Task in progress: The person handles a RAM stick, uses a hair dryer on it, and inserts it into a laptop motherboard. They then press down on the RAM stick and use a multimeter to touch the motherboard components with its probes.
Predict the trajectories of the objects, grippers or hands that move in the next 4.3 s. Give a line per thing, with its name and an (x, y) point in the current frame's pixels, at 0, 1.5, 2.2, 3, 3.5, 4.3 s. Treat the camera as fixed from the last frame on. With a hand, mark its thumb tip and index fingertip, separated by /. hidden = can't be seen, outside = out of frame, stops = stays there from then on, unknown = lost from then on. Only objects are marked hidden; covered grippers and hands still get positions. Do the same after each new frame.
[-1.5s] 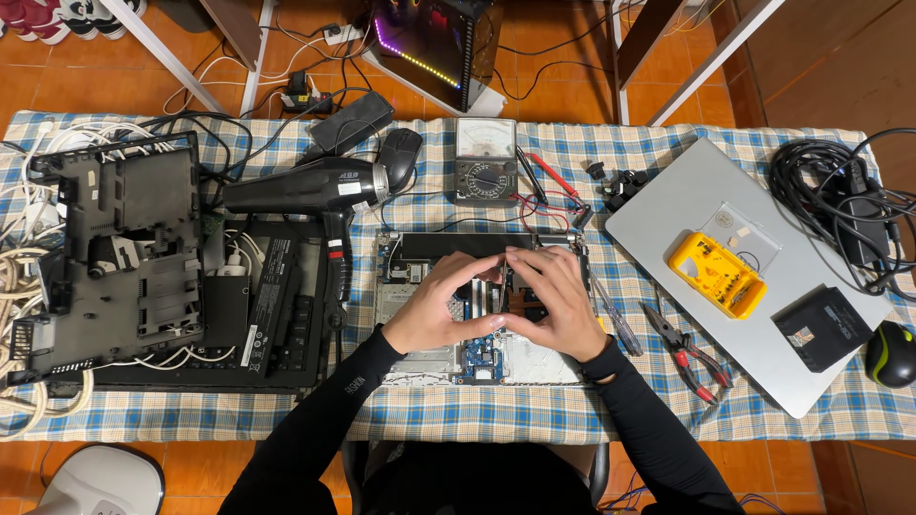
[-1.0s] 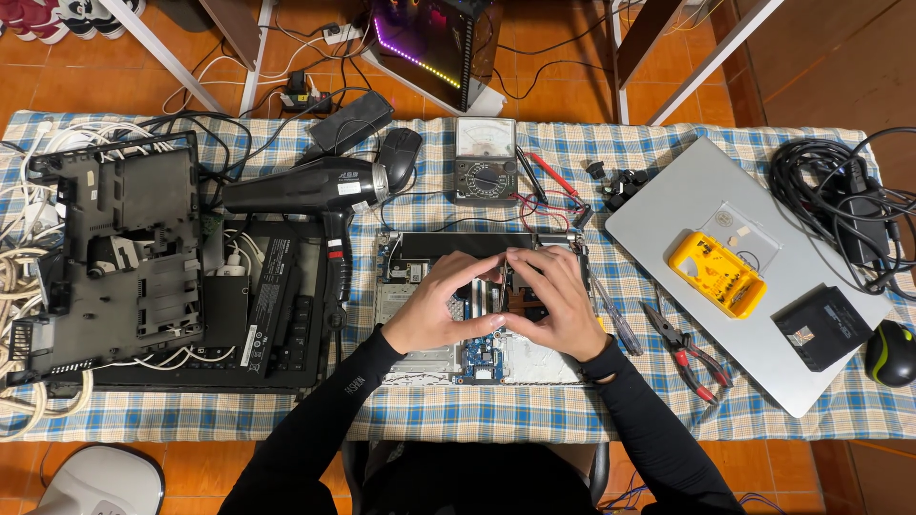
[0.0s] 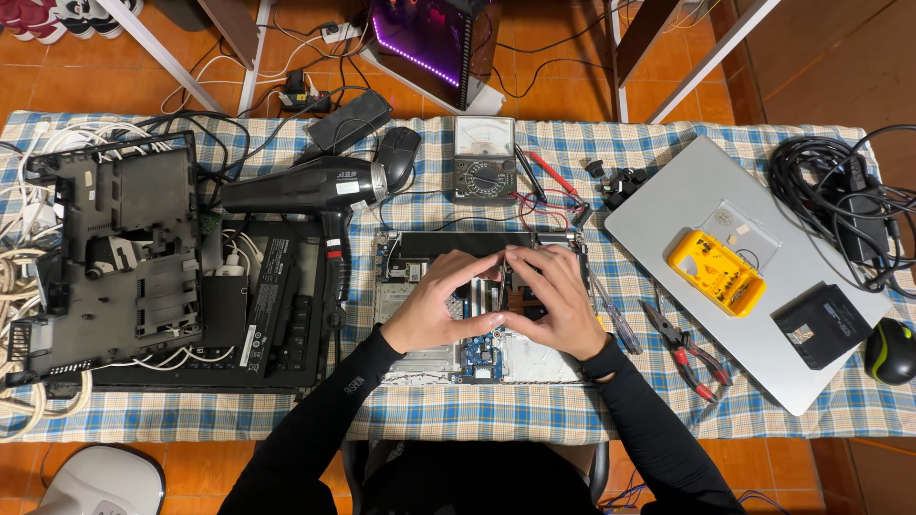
green RAM stick: (504, 283) (500, 285) (509, 276) (476, 272) (385, 218) (182, 208)
left hand: (497, 323)/(500, 254) (499, 323)/(497, 255) (498, 307)/(490, 286) (486, 308)/(467, 246) (413, 248)/(372, 191) (232, 208)/(139, 186)
right hand: (496, 318)/(510, 256) (495, 317)/(504, 260) (533, 271)/(527, 271) (511, 283)/(501, 274) (514, 268)/(505, 261) (313, 244)/(342, 259)

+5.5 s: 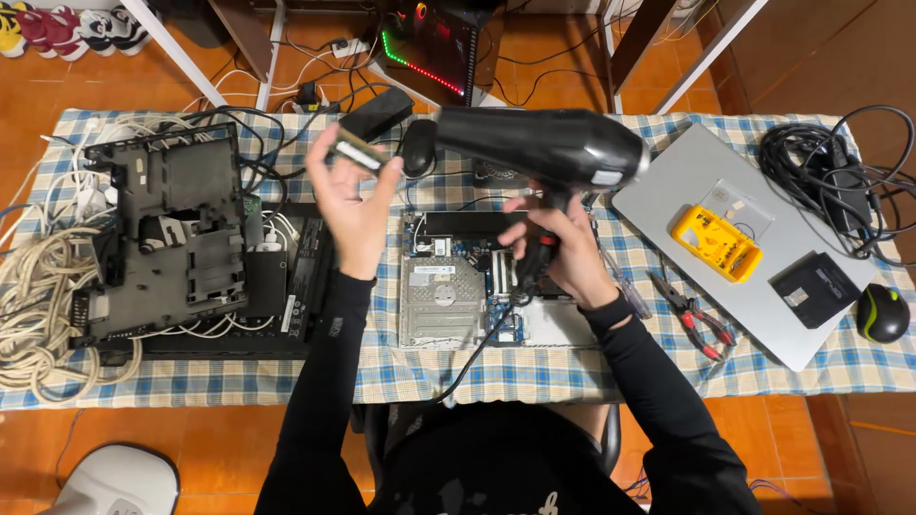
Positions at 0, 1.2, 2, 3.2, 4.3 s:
green RAM stick: (359, 153) (415, 169) (415, 169) (426, 166) (428, 167)
black hair dryer: (551, 149) (566, 184) (564, 185) (560, 187) (559, 190)
left hand: (397, 167)/(335, 129) (382, 169)/(393, 147) (388, 167)/(408, 143) (419, 177)/(423, 148) (419, 178)/(424, 151)
right hand: (538, 212)/(533, 185) (553, 234)/(549, 224) stops

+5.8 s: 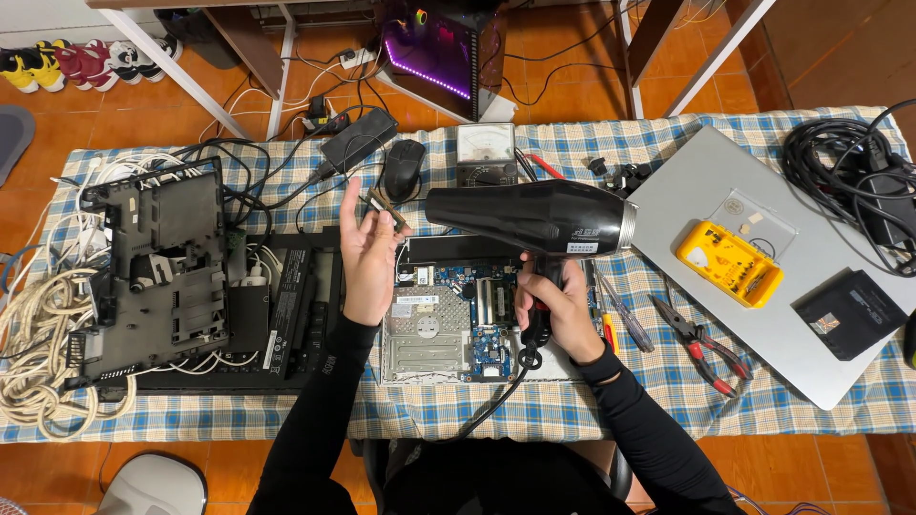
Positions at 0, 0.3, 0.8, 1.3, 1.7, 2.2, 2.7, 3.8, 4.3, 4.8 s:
left hand: (385, 216)/(364, 178) (394, 221)/(378, 182) (366, 213)/(389, 188) (350, 210)/(383, 184) (375, 215)/(390, 184) (388, 222)/(391, 187) (387, 222)/(395, 191) stops

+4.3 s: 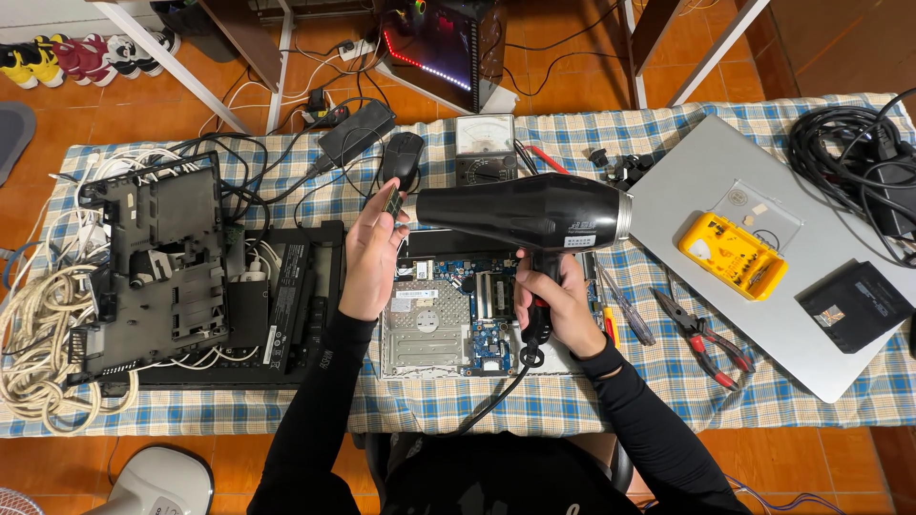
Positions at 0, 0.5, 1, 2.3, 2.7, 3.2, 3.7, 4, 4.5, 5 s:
green RAM stick: (394, 202) (394, 202) (395, 205) (395, 206) (396, 205) (397, 206) (395, 209) (394, 210) (393, 222) (193, 224)
black hair dryer: (541, 210) (540, 211) (537, 212) (539, 213) (540, 213) (538, 214) (541, 215) (542, 215) (532, 220) (423, 166)
left hand: (389, 216)/(397, 184) (390, 216)/(397, 184) (390, 217)/(398, 185) (383, 216)/(399, 186) (389, 218)/(399, 186) (393, 219)/(397, 185) (409, 227)/(381, 180) (418, 227)/(378, 183) (412, 234)/(376, 191) (189, 235)/(172, 201)
right hand: (527, 274)/(517, 259) (525, 275)/(515, 258) (524, 275)/(514, 260) (523, 276)/(513, 264) (525, 277)/(515, 263) (523, 277)/(514, 264) (525, 276)/(516, 263) (525, 276)/(516, 267) (523, 280)/(514, 261) (424, 227)/(428, 241)

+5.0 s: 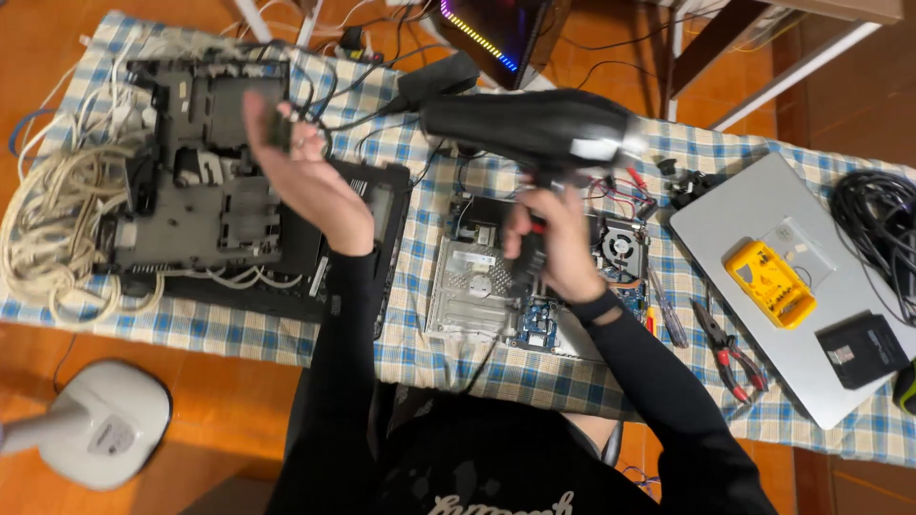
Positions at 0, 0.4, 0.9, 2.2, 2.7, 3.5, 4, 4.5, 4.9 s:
green RAM stick: (278, 130) (242, 138) (290, 125) (523, 200) (523, 208) (549, 240) (552, 239) (545, 240) (544, 239)
black hair dryer: (544, 129) (365, 97) (365, 127) (378, 131) stops
left hand: (277, 141)/(257, 98) (229, 166)/(211, 107) (308, 144)/(266, 98) (541, 211)/(524, 182) (539, 216)/(519, 197) (543, 232)/(544, 229) (541, 232)/(538, 230) (531, 240)/(534, 232) (529, 246)/(536, 232)
right hand: (525, 191)/(523, 206) (359, 139)/(360, 159) (384, 168)/(392, 177) (565, 235)/(569, 214) (570, 242)/(568, 217) (564, 248)/(566, 237) (565, 246)/(562, 234) stops

